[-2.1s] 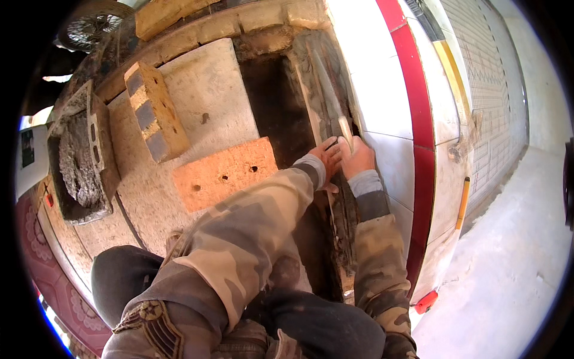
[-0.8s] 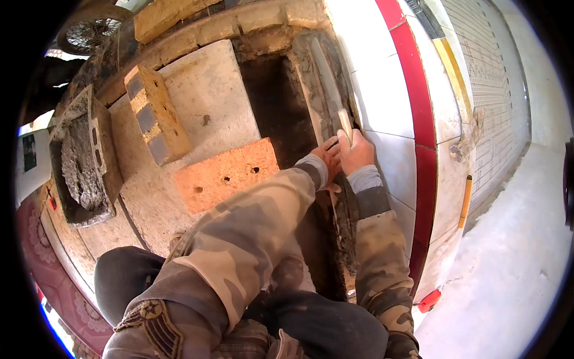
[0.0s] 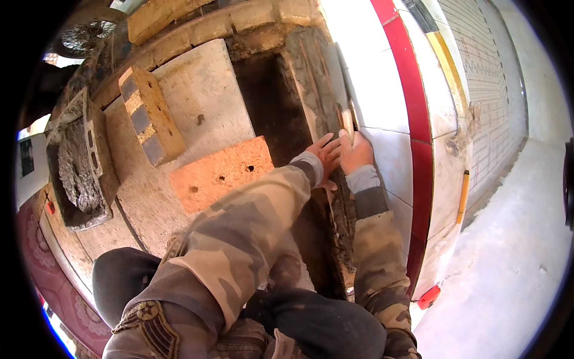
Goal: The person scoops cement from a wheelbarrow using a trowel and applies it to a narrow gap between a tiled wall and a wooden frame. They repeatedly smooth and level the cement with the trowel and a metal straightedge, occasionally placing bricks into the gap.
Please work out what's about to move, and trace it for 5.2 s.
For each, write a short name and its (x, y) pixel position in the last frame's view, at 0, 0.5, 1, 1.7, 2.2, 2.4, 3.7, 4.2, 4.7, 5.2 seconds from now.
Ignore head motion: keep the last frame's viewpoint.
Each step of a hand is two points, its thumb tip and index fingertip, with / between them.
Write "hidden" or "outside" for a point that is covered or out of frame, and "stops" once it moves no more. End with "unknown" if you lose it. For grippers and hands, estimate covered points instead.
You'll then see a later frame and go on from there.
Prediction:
metal brick trowel with wooden handle: (343, 97) (343, 97) (333, 94) (338, 96) (341, 96) (342, 96) (346, 203) (352, 196) (362, 203) (318, 175)
right hand: (342, 131)/(347, 141) (342, 133)/(346, 142) (338, 134)/(346, 142) (338, 132)/(346, 142) (339, 132)/(345, 142) (340, 134)/(346, 143) (337, 232)/(338, 236) (347, 231)/(346, 230) (356, 229)/(358, 230) (331, 231)/(336, 223)

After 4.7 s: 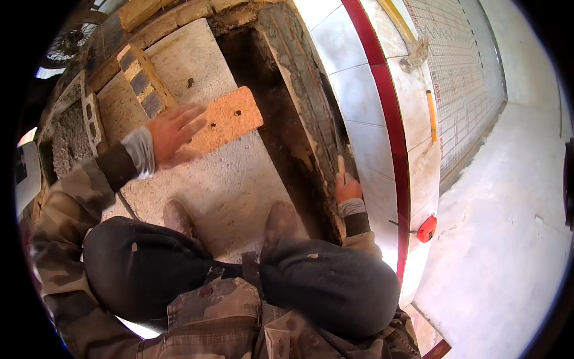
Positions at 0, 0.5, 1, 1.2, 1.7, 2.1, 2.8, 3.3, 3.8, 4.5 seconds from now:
metal brick trowel with wooden handle: (339, 148) (291, 115) (190, 60) (113, 98) (71, 170) (78, 162) (79, 186) (91, 173) (287, 147) (311, 74)
left hand: (194, 155)/(203, 115) (178, 209)/(174, 198) (125, 197)/(115, 198) (108, 199)/(99, 208) unknown
right hand: (338, 173)/(341, 176) (313, 172)/(317, 167) (220, 101)/(225, 88) (128, 106)/(151, 91) (78, 158)/(78, 147) (84, 157)/(85, 146) (83, 182)/(91, 171) (100, 172)/(119, 169) (303, 177)/(302, 189) (318, 101)/(316, 107)

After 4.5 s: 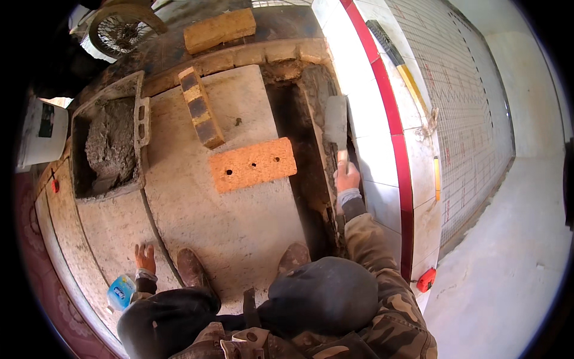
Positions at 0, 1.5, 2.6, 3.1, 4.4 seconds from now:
metal brick trowel with wooden handle: (339, 136) (318, 159) (310, 142) (319, 139) (110, 171)
left hand: (151, 247)/(144, 245) (150, 244)/(143, 240) (160, 240)/(144, 232) (160, 233)/(145, 228) (147, 214)/(129, 215)
right hand: (342, 161)/(339, 166) (316, 178)/(311, 188) (323, 153)/(334, 156) (329, 153)/(338, 157) (120, 171)/(132, 158)

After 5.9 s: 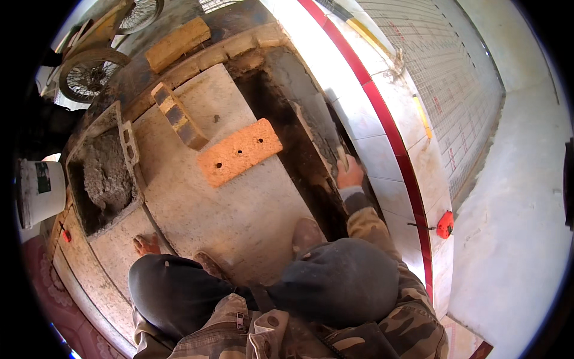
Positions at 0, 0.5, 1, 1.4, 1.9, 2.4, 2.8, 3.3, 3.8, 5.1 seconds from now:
metal brick trowel with wooden handle: (332, 136) (320, 130) (328, 147) (330, 164) (333, 170) (313, 153) (286, 138) (283, 119) (285, 97) (314, 170)
right hand: (340, 161)/(345, 155) (324, 143)/(322, 155) (331, 164)/(330, 175) (336, 183)/(335, 194) (336, 191)/(338, 198) (313, 172)/(314, 174) (292, 156)/(295, 161) (283, 137)/(285, 144) (280, 115)/(281, 122) (314, 186)/(316, 187)

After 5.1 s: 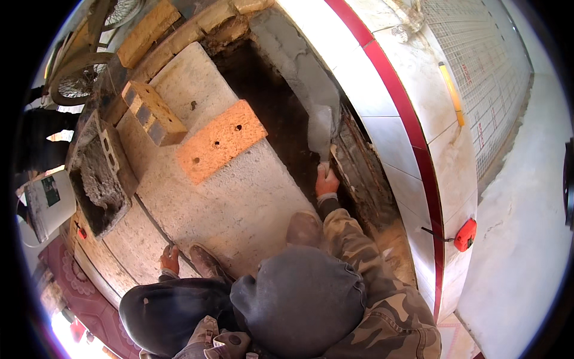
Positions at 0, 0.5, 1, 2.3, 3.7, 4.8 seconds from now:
metal brick trowel with wooden handle: (321, 146) (317, 151) (156, 129) (104, 199) (362, 180) (361, 187)
left hand: (175, 247)/(168, 245) (166, 239)/(156, 240) (142, 209)/(131, 218) (149, 205)/(140, 210) (187, 248)/(175, 241) unknown
right hand: (321, 166)/(325, 166) (321, 175)/(325, 175) (176, 142)/(186, 131) (102, 198)/(116, 190) (365, 204)/(367, 201) (363, 207)/(359, 214)

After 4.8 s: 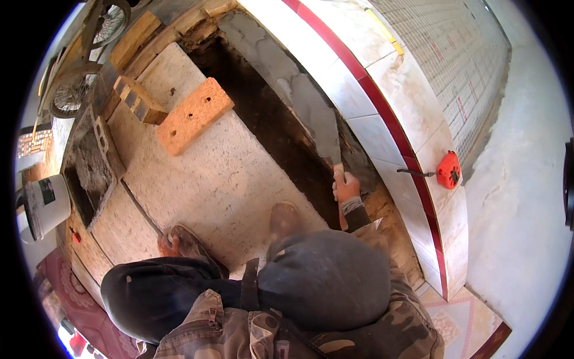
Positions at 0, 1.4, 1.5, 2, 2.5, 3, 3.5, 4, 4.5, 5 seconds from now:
metal brick trowel with wooden handle: (332, 153) (317, 94) (325, 110) (309, 158) (309, 116) (326, 158) (334, 173) (286, 125) (98, 155) (105, 182)
right hand: (337, 172)/(335, 181) (324, 97)/(322, 106) (334, 114)/(332, 125) (325, 179)/(328, 186) (322, 127)/(333, 138) (342, 166)/(353, 169) (348, 179)/(357, 182) (306, 147)/(319, 155) (103, 147)/(108, 134) (104, 177)/(114, 162)

